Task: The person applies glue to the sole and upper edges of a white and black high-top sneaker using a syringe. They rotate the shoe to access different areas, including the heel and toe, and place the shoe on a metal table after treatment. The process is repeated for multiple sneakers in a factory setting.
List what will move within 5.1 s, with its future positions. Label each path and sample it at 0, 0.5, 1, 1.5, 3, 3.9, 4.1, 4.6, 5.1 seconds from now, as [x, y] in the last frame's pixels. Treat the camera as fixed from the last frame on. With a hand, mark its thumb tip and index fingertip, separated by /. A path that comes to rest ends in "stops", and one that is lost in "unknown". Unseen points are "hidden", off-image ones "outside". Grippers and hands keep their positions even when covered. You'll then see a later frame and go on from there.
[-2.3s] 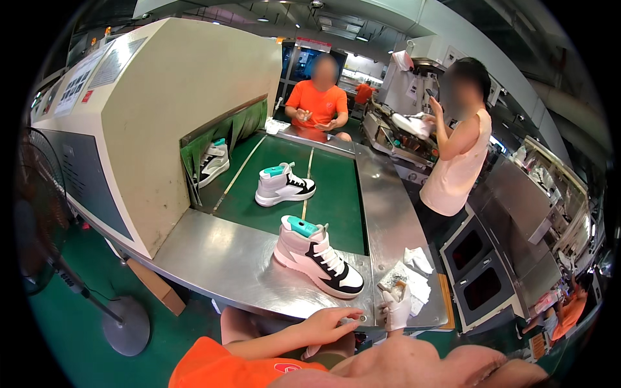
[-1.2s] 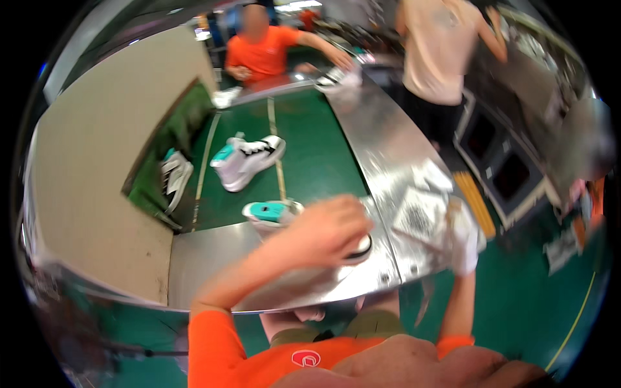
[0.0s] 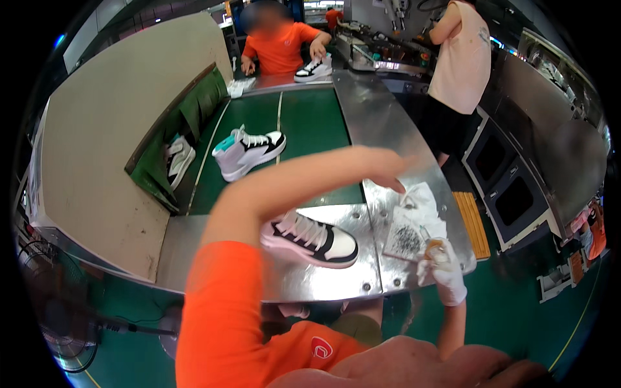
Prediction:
white and black high-top sneaker: [306, 241] [295, 250] [293, 262] [282, 264] [288, 268] [291, 263] [293, 258] [292, 249] [300, 253]
glue syringe: [435, 250] [423, 249] [372, 236] [315, 234] [329, 229] [379, 248] [387, 251] [391, 256] [388, 257]
left hand: [401, 194]/[414, 156] [266, 267]/[269, 239] [263, 279]/[269, 265] [261, 277]/[268, 266] [260, 274]/[269, 266] [266, 262]/[264, 245] [262, 264]/[269, 230] [265, 245]/[277, 209] [284, 268]/[278, 230]
right hand: [432, 265]/[430, 241] [415, 270]/[420, 240] [402, 233]/[385, 233] [374, 227]/[320, 232] [372, 216]/[336, 230] [433, 248]/[388, 248] [437, 257]/[394, 255] [413, 257]/[389, 262] [403, 254]/[385, 260]

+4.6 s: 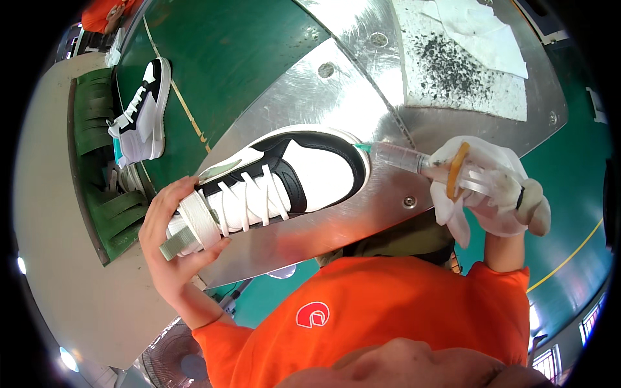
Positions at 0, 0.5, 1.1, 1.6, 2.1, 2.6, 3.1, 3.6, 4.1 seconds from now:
white and black high-top sneaker: [267, 186] [281, 185] [284, 213] [288, 206] [233, 214] [249, 192] [254, 193] [253, 198] [259, 195]
glue syringe: [437, 168] [431, 156] [405, 183] [374, 234] [236, 271] [245, 184] [247, 185] [250, 184] [285, 186]
left hand: [221, 239]/[190, 186] [261, 260]/[212, 217] [281, 326]/[235, 242] [355, 123]/[318, 87] [106, 188]/[114, 157] [148, 175]/[164, 158] [147, 176]/[165, 157] [142, 184]/[160, 160] [144, 179]/[163, 156]
right hand: [492, 179]/[435, 172] [463, 154]/[423, 150] [434, 288]/[393, 168] [384, 317]/[366, 234] [316, 347]/[243, 249] [269, 209]/[250, 168] [258, 195]/[245, 157] [272, 188]/[249, 150] [339, 185]/[281, 136]

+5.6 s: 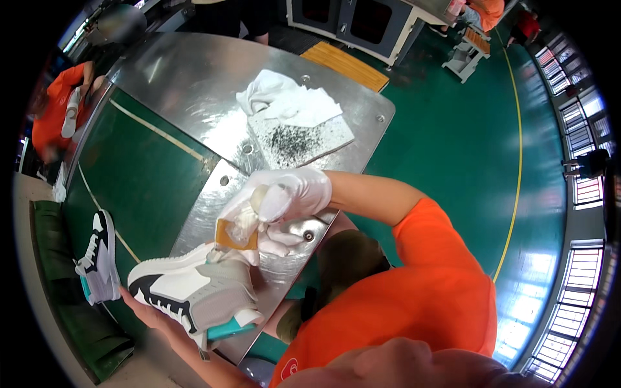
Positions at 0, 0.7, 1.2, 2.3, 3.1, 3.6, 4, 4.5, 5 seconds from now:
white and black high-top sneaker: [199, 291] [208, 295] [203, 299] [235, 309] [231, 300] [240, 303] [240, 303] [236, 304] [236, 314]
glue syringe: [238, 231] [269, 231] [280, 229] [277, 253] [290, 292] [291, 291] [262, 263] [272, 249] [318, 170]
left hand: [128, 288]/[129, 278] [125, 277]/[150, 286] [129, 291]/[153, 299] [265, 366]/[286, 365] [257, 363]/[278, 362] [251, 366]/[245, 356] [221, 320]/[236, 291] [199, 308]/[213, 285] [246, 342]/[246, 338]
right hand: [259, 221]/[256, 241] [290, 223]/[266, 234] [335, 229]/[287, 238] [315, 265]/[277, 260] [340, 344]/[283, 293] [333, 339]/[284, 288] [276, 312]/[253, 259] [285, 303]/[263, 244] [323, 222]/[306, 156]

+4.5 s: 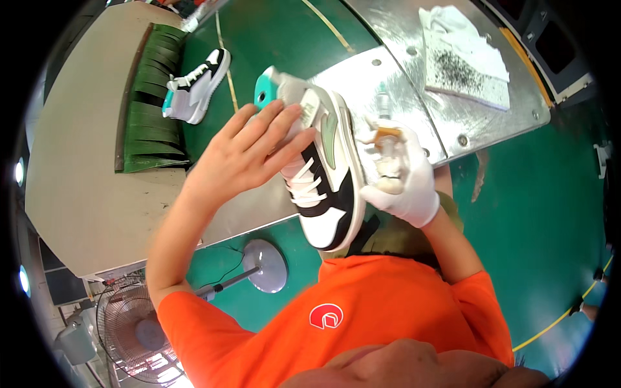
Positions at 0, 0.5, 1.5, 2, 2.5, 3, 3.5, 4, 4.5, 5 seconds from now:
white and black high-top sneaker: [315, 160] [307, 170] [296, 175] [301, 163] [316, 161] [307, 151] [318, 153] [317, 155] [313, 156] [311, 158]
glue syringe: [387, 134] [472, 91] [242, 94] outside [479, 74] [446, 67] [411, 68] [403, 62] [408, 108] [446, 87]
left hand: [277, 142]/[310, 125] [294, 205]/[298, 197] [301, 210]/[303, 212] [296, 206]/[298, 201] [292, 193]/[287, 185] [278, 189]/[249, 161] [276, 185]/[253, 149] [276, 188]/[253, 155] [279, 189]/[252, 159] [274, 190]/[246, 151]
right hand: [360, 192]/[381, 124] [450, 141]/[466, 74] [276, 117]/[242, 109] [404, 58]/outside [464, 110]/[475, 64] [422, 97]/[445, 50] [382, 100]/[398, 57] [386, 98]/[385, 52] [409, 149]/[380, 115] [420, 125]/[419, 101]

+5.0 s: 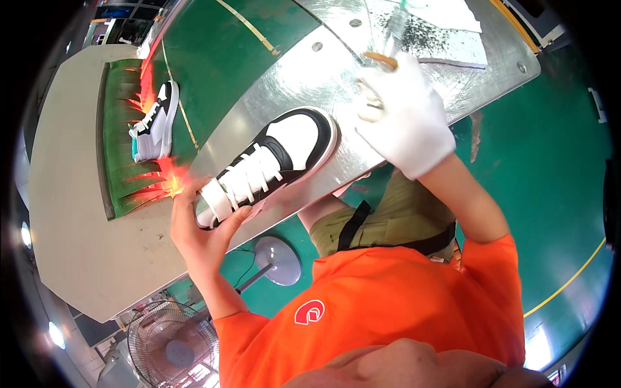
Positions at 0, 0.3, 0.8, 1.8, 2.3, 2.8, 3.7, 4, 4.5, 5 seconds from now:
white and black high-top sneaker: [267, 167] [269, 157] [267, 159] [267, 173] [270, 169] [266, 168] [219, 240] [211, 238] [204, 246] [144, 133]
glue syringe: [388, 53] [331, 41] [330, 39] [349, 46] [340, 61] [332, 62] hidden hidden [410, 45] [393, 73]
left hand: [240, 206]/[203, 179] [244, 197]/[206, 171] [243, 198]/[205, 174] [251, 208]/[210, 189] [248, 200]/[213, 177] [243, 189]/[212, 163] [251, 174]/[216, 149] [255, 178]/[219, 161] [264, 200]/[223, 174] [173, 157]/[143, 147]
right hand: [368, 104]/[359, 78] [334, 80]/[333, 70] [332, 79]/[325, 66] [350, 96]/[340, 75] [351, 136]/[338, 90] [349, 124]/[333, 85] [387, 122]/[373, 52] [363, 112]/[356, 52] [379, 81]/[391, 33] [364, 100]/[394, 44]

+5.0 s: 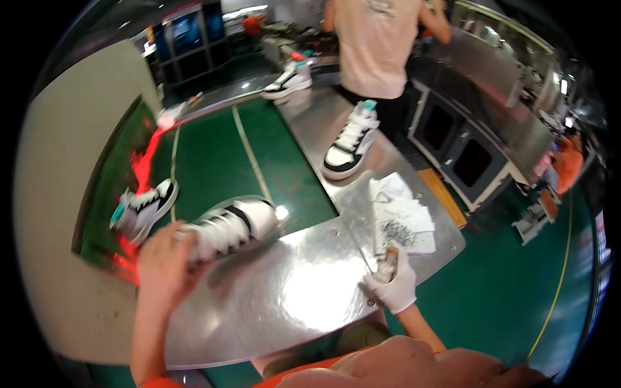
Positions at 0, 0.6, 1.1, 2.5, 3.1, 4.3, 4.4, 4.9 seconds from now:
white and black high-top sneaker: [218, 231] [177, 187] [167, 197] [179, 193] stops
glue syringe: [387, 262] [390, 257] [397, 260] [413, 199] [403, 242] [392, 245] stops
white and black high-top sneaker: [351, 142] [351, 142] [351, 142] [351, 142] [351, 142] [344, 131] [342, 134] [254, 229]
left hand: [201, 261]/[190, 235] [188, 176]/[170, 162] [209, 186]/[199, 167] [386, 177]/[386, 172] [433, 291]/[447, 275] [318, 126]/[299, 127] [323, 115]/[307, 102] [212, 155]/[224, 143]
right hand: [365, 277]/[392, 243] [366, 275]/[393, 247] [384, 276]/[394, 251] [431, 209]/[414, 197] [375, 263]/[392, 235] [369, 268]/[388, 238] [368, 267]/[385, 238] [369, 265]/[389, 234]

